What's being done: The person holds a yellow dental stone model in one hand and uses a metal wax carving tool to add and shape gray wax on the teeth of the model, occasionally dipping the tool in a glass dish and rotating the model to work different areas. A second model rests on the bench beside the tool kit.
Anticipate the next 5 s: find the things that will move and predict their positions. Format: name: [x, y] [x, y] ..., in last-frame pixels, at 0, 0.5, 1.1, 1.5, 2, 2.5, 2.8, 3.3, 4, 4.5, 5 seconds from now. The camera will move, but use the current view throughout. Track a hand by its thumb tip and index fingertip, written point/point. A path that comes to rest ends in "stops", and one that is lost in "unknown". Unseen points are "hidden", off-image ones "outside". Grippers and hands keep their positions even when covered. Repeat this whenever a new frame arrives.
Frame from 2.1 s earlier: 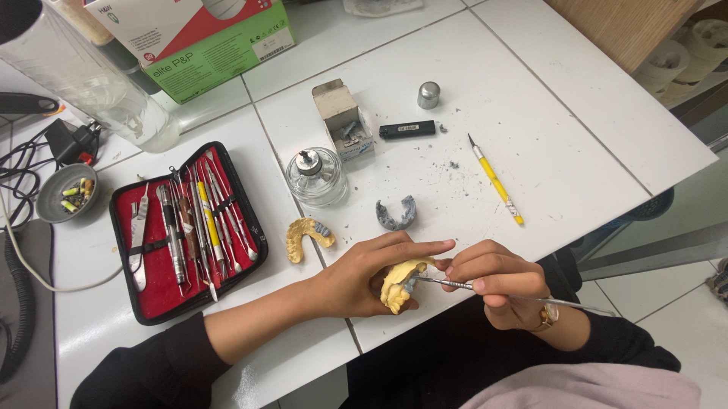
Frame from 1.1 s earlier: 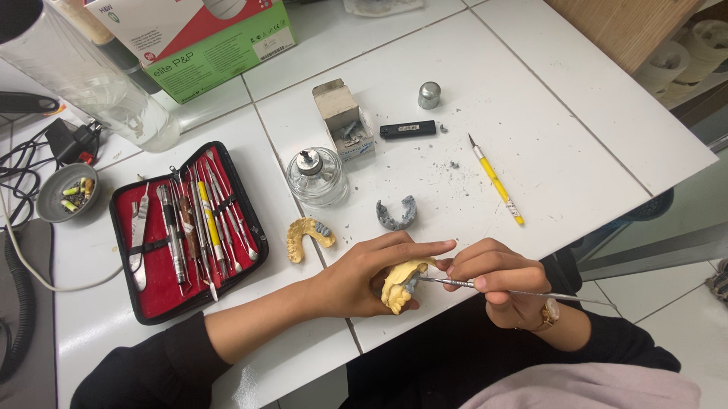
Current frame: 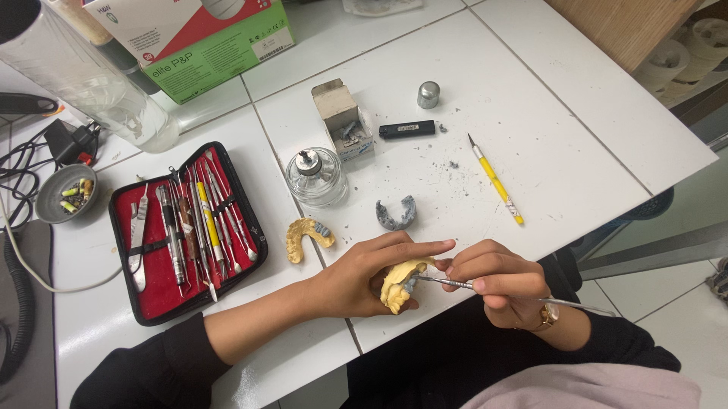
yellow dental stone model with full palate: [400, 284] [403, 279] [404, 273] [403, 278] [404, 279] [402, 273] [400, 261] [407, 240] [401, 240] [406, 260] [404, 266]
metal wax carving tool: [514, 294] [515, 277] [513, 290] [470, 304] [469, 310] [478, 307] [488, 294] [493, 266] [498, 256] [494, 217] [392, 167]
left hand: [417, 313]/[449, 245] [416, 322]/[448, 238] [415, 319]/[432, 241] [416, 328]/[425, 242] [419, 329]/[424, 244] [414, 317]/[432, 242] [408, 307]/[425, 225] [404, 269]/[424, 203] [407, 259]/[419, 217] [411, 257]/[429, 240] [413, 256]/[430, 250]
right hand: [490, 302]/[474, 284] [504, 286]/[491, 266] [454, 281]/[479, 267] [434, 292]/[457, 290] [434, 296]/[456, 299] [443, 285]/[465, 289] [454, 273]/[474, 273] [460, 254]/[485, 248] [470, 242]/[491, 237] [480, 215]/[486, 204] [376, 174]/[374, 161]

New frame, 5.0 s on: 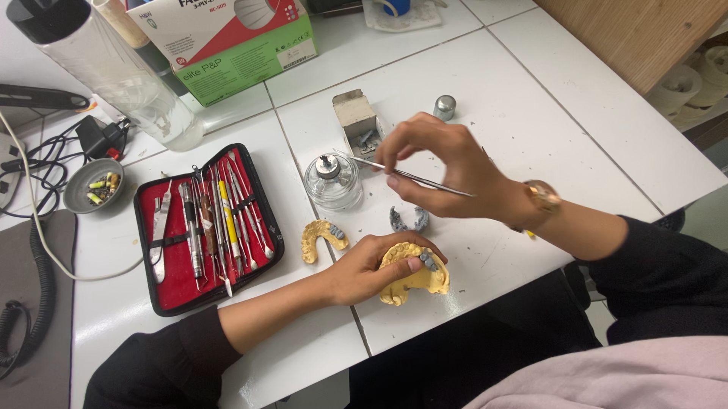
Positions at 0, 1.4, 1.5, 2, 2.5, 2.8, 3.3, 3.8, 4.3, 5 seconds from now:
yellow dental stone model with full palate: [414, 273] [420, 269] [421, 267] [427, 263] [426, 251] [429, 250] [438, 292] [435, 294] [434, 289] [434, 275]
metal wax carving tool: [407, 175] [382, 184] [382, 184] [382, 183] [387, 179] [430, 154] [479, 257] [476, 271] [476, 271] [512, 265]
left hand: [423, 263]/[440, 259] [413, 249]/[445, 243] [411, 246]/[444, 240] [412, 245]/[441, 230] [404, 221]/[441, 223] [424, 288]/[446, 217] [421, 345]/[462, 266] [416, 345]/[458, 268] [418, 340]/[457, 264] [437, 317]/[439, 261]
right hand: [391, 181]/[390, 168] [377, 190]/[379, 184] [376, 190]/[378, 185] [375, 189]/[379, 184] [376, 185]/[378, 178] [420, 159]/[428, 144] [469, 258]/[484, 257] [464, 275]/[482, 274] [461, 277]/[482, 273] [495, 267]/[499, 252]

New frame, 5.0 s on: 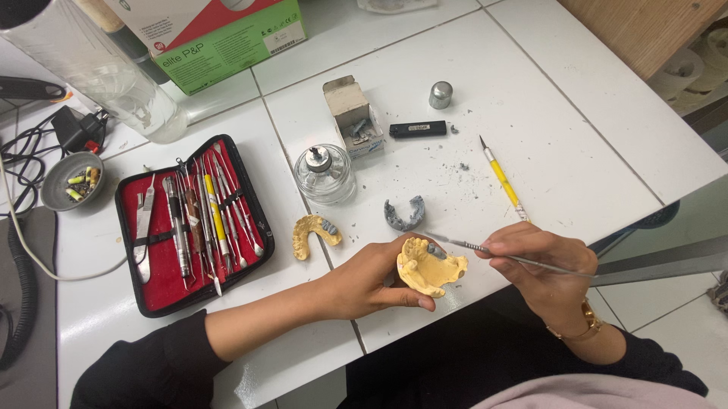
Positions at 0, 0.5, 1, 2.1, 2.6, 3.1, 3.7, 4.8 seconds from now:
metal wax carving tool: [508, 257] [532, 270] [528, 275] [528, 278] [526, 278] [527, 278] [525, 278] [531, 274]
left hand: [433, 311]/[435, 253] [439, 324]/[426, 267] [439, 322]/[424, 268] stops
right hand: [491, 259]/[495, 245] [514, 275]/[506, 259] [503, 279]/[493, 265] [501, 279]/[496, 264] [501, 279]/[497, 266] [500, 279]/[493, 267] [499, 279]/[492, 266] [508, 274]/[499, 265]

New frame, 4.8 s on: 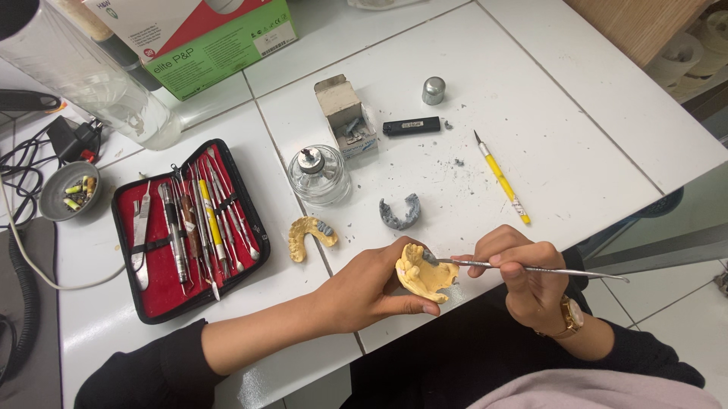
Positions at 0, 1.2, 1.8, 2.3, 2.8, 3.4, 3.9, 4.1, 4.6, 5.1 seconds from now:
yellow dental stone model with full palate: [425, 274] [413, 273] [410, 253] [406, 256] [403, 267] [402, 267] [403, 277] [404, 292] [399, 291] [398, 289]
metal wax carving tool: [530, 268] [528, 190] [399, 158] [376, 167] [367, 168] [366, 168] [382, 167] [455, 214] [479, 256] [472, 257]
left hand: [435, 317]/[419, 267] [404, 304]/[430, 259] [418, 301]/[409, 230] [373, 238]/[430, 237] [369, 235]/[429, 244] [367, 237]/[423, 252] [370, 241]/[431, 268] [375, 260]/[430, 284] [372, 258]/[425, 284] [371, 254]/[424, 286]
right hand: [507, 270]/[498, 260] [497, 196]/[511, 176] [382, 162]/[386, 149] [367, 177]/[364, 158] [363, 183]/[345, 166] [363, 187]/[343, 168] [376, 176]/[360, 152] [438, 217]/[440, 204] [460, 254]/[472, 250] [452, 254]/[462, 252]

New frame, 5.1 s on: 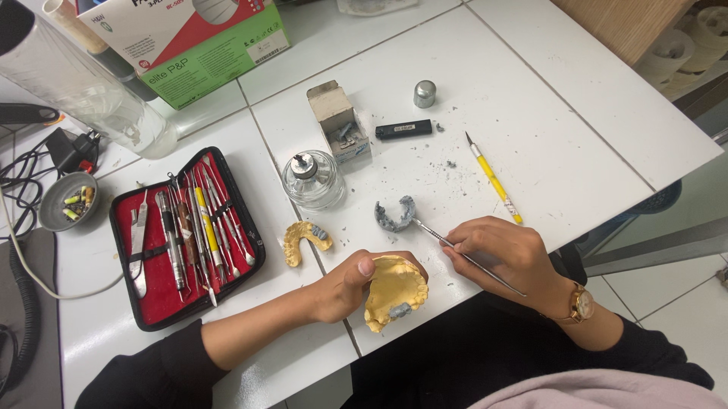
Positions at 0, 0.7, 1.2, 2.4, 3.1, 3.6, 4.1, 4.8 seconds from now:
metal wax carving tool: [469, 258] [506, 287] [515, 310] [512, 313] [511, 314] [513, 316] stops
left hand: [366, 257]/[421, 287] [371, 265]/[418, 271] [395, 304]/[407, 277] [397, 301]/[409, 275] stops
right hand: [448, 255]/[458, 253] [482, 298]/[483, 286] [479, 321]/[469, 303] [466, 321]/[464, 304] [469, 322]/[464, 304] stops

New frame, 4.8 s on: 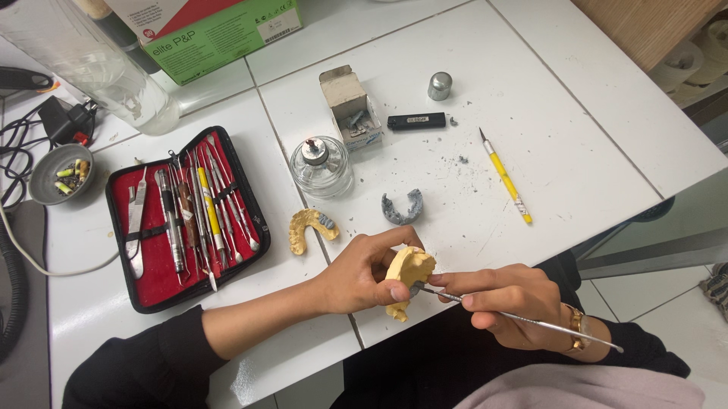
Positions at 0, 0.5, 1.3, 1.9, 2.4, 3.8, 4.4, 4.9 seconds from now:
left hand: [404, 294]/[414, 268] [405, 296]/[414, 267] [409, 300]/[414, 267] [405, 298]/[414, 266] [407, 296]/[414, 266] [401, 287]/[415, 264] [397, 282]/[416, 264] [395, 277]/[418, 265]
right hand: [477, 321]/[470, 302] [471, 328]/[466, 305] [468, 336]/[462, 308] [471, 333]/[465, 304] [476, 331]/[468, 305] stops

